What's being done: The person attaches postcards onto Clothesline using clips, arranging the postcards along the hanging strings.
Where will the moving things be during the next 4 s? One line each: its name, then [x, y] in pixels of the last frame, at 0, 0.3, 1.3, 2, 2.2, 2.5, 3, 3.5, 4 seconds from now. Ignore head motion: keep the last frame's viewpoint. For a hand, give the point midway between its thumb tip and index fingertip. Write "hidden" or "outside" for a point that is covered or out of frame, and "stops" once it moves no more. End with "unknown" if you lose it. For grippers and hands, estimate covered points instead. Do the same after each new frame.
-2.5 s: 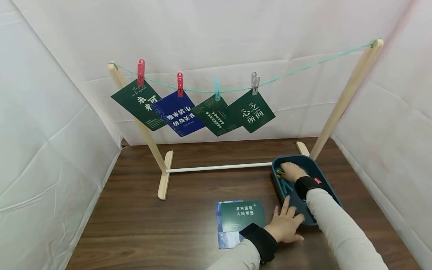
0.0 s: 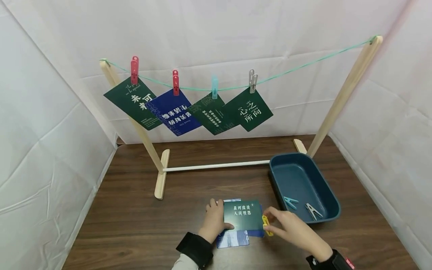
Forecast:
green postcard with two lines of text: [243, 214] [243, 216] [239, 190] [247, 183] [245, 185] [245, 184] [262, 163] [275, 130] hidden
yellow clothespin: [267, 226] [274, 239] [285, 209] [284, 210] [283, 211] [280, 211] [295, 141] [283, 82] hidden
left hand: [230, 211] [228, 211] [228, 185] [236, 174] [236, 172] [235, 171] [248, 155] [254, 128] unknown
right hand: [262, 218] [268, 234] [276, 207] [275, 207] [274, 208] [273, 204] [291, 135] [287, 79] unknown

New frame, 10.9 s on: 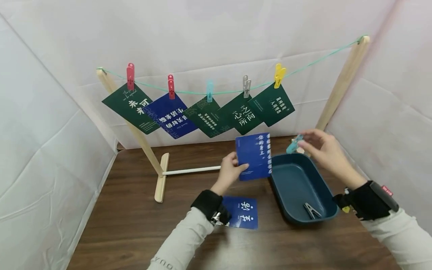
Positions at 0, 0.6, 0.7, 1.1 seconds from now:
blue postcard with long lines of text: [254, 157] [299, 134] [302, 134] [306, 117]
light blue clothespin: [294, 144] [322, 98] [321, 88] [320, 53]
left hand: [248, 161] [290, 139] [293, 137] [298, 123]
right hand: [297, 139] [323, 91] [325, 81] [322, 51]

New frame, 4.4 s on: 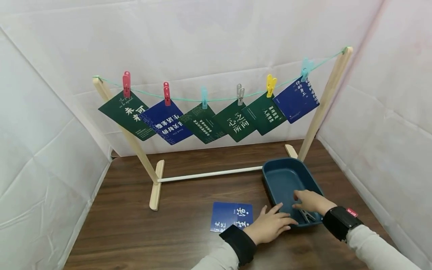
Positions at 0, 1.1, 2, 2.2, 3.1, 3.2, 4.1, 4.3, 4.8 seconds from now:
blue postcard with large characters: [232, 218] [232, 218] [232, 218] [232, 218] [226, 208] [224, 208] [253, 189] [260, 181] [287, 158]
gray clothespin: [307, 215] hidden hidden [276, 209] [265, 205] [265, 201] [279, 185] [300, 159] [333, 89]
left hand: [293, 222] [291, 218] [225, 201] [232, 207] [223, 191] [223, 188] [248, 175] [255, 173] [277, 143]
right hand: [293, 201] [295, 206] [282, 206] [276, 208] [258, 202] [257, 198] [274, 180] [293, 156] [330, 86]

